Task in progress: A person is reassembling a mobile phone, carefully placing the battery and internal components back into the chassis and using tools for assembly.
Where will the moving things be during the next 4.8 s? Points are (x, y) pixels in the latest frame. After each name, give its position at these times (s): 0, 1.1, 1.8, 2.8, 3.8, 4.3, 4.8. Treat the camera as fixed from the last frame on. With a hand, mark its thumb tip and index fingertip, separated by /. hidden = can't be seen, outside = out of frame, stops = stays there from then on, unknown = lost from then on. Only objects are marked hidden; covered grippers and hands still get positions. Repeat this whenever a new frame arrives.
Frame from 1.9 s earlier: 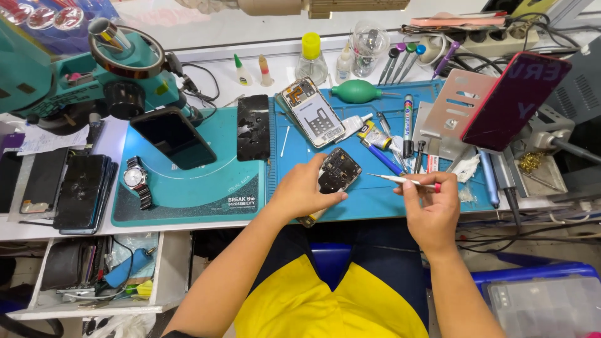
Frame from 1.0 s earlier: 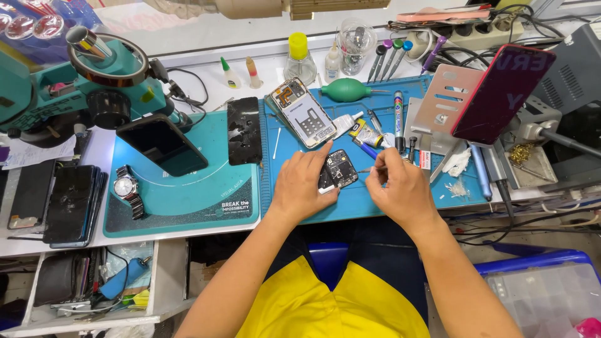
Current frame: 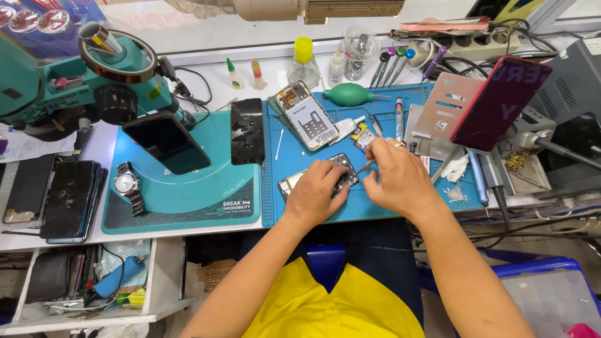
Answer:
opened phone chassis with battery: (317, 178) (322, 177) (331, 180) stops
white precision screwdriver with red cap: (366, 166) (373, 160) (368, 161) (374, 163) (361, 151) (364, 152) (370, 149)
left hand: (347, 185)/(347, 170) (345, 183)/(339, 181) (340, 158)/(342, 150) (341, 189)/(335, 162) (341, 192)/(330, 162) (343, 190)/(330, 159) (338, 173)/(333, 158)
right hand: (370, 173)/(372, 159) (371, 160)/(379, 159) (368, 168)/(372, 157) (375, 160)/(384, 167) (361, 158)/(363, 146) (365, 160)/(367, 146) (364, 151)/(373, 146)

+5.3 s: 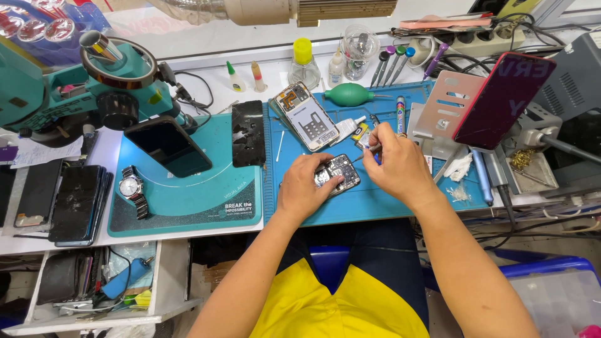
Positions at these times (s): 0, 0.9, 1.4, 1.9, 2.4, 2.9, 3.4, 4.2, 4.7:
white precision screwdriver with red cap: (370, 151) (369, 145) (363, 146) (362, 145) (361, 144) (359, 144) (365, 144) (397, 176) (402, 179)
left hand: (338, 179)/(330, 159) (333, 170)/(330, 170) (332, 169)/(329, 170) (320, 139)/(316, 131) (341, 199)/(327, 155) (337, 190)/(330, 160) (331, 178)/(329, 162) (313, 139)/(311, 136) (327, 204)/(321, 168)
right hand: (366, 152)/(374, 146) (363, 147)/(372, 143) (356, 146)/(366, 142) (348, 140)/(358, 137) (353, 149)/(354, 136) (358, 150)/(364, 138) (358, 145)/(368, 138) (401, 169)/(409, 179) (407, 171)/(416, 182)

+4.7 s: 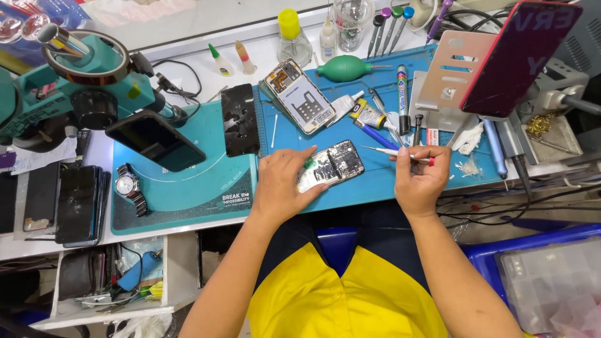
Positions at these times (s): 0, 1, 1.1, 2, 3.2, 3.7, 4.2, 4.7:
white precision screwdriver with red cap: (401, 155) (368, 169) (363, 166) hidden (330, 137) (388, 158) (420, 141) (376, 119)
left hand: (322, 187)/(313, 150) (323, 185)/(309, 144) (323, 185)/(309, 144) (322, 184)/(312, 134) (312, 159)/(310, 139) (312, 155)/(306, 154) (335, 172)/(330, 145) (329, 187)/(324, 151)
right hand: (406, 146)/(416, 158) (376, 164)/(385, 180) (369, 162)/(378, 177) (331, 126)/(334, 130) (342, 127)/(353, 123) (398, 141)/(408, 154) (413, 141)/(416, 145) (431, 142)/(434, 125)

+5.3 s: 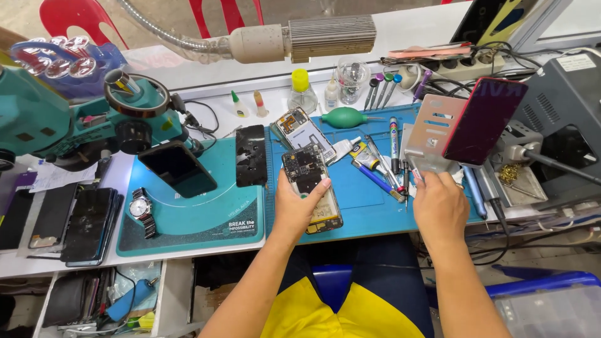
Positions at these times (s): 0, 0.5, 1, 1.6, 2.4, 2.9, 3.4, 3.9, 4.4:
opened phone chassis with battery: (312, 189) (332, 205) (333, 205) (342, 203) (343, 203) (339, 206) (334, 205) (322, 199) (335, 200)
flat metal opening tool with red and white label: (417, 176) (390, 186) (401, 183) (406, 165) (399, 167) (397, 169) (417, 185) (397, 188) (437, 163)
black motherboard cover plate: (304, 167) (325, 183) (320, 182) (336, 176) (348, 173) (344, 178) (363, 168) stops
left hand: (332, 180)/(305, 174) (342, 199)/(324, 184) (342, 198)/(326, 179) (352, 194)/(332, 168) (355, 197)/(335, 163) (356, 197)/(330, 164) (347, 198)/(323, 169) (326, 194)/(307, 163) (338, 196)/(319, 160)
right hand: (420, 182)/(424, 177) (394, 203)/(407, 196) (392, 193)/(402, 197) (380, 165)/(390, 160) (379, 169)/(388, 165) (372, 174)/(384, 167) (374, 170)/(395, 172) (380, 183)/(397, 173) (381, 184)/(381, 179)

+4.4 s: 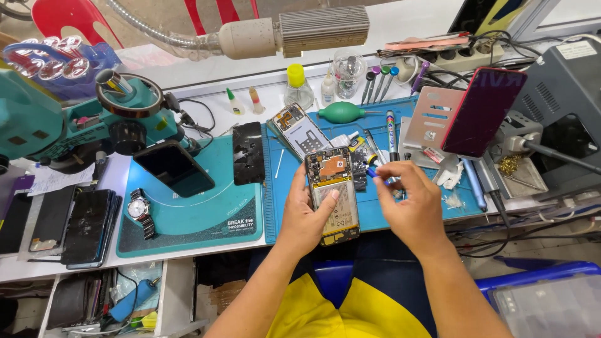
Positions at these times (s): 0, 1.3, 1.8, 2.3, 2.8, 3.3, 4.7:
opened phone chassis with battery: (332, 195) (338, 199) (339, 199) (338, 199) (344, 203) stops
left hand: (335, 192)/(315, 155) (342, 203)/(329, 162) (343, 201)/(327, 162) (341, 201)/(324, 163) (345, 208)/(337, 166) (340, 205)/(328, 164) (347, 203)/(332, 163)
right hand: (378, 178)/(378, 173) (359, 181)/(357, 186) (352, 186)/(354, 192) (350, 186)/(350, 194) (362, 192)/(347, 189) (361, 192)/(348, 193) (363, 191)/(351, 195)

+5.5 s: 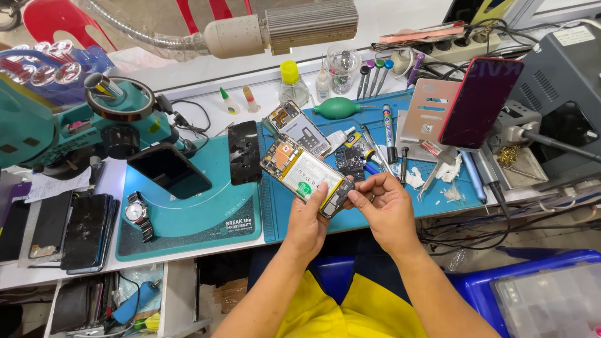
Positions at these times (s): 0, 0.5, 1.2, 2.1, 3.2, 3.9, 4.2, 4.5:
opened phone chassis with battery: (307, 176) (281, 168) (269, 172) (270, 172) (282, 179) (280, 174) stops
white precision screwdriver with red cap: (379, 154) (377, 158) (379, 158) (345, 176) (334, 183) stops
left hand: (325, 177)/(332, 175) (307, 166)/(310, 162) (294, 171)/(294, 165) (296, 171)/(296, 163) (309, 174)/(306, 167) (305, 173)/(301, 159) stops
right hand: (350, 193)/(361, 188) (390, 176)/(394, 177) (410, 159)/(414, 158) (353, 187)/(345, 175) (334, 188)/(333, 185) (343, 180)/(340, 174) (337, 178)/(336, 172) (341, 184)/(337, 178)

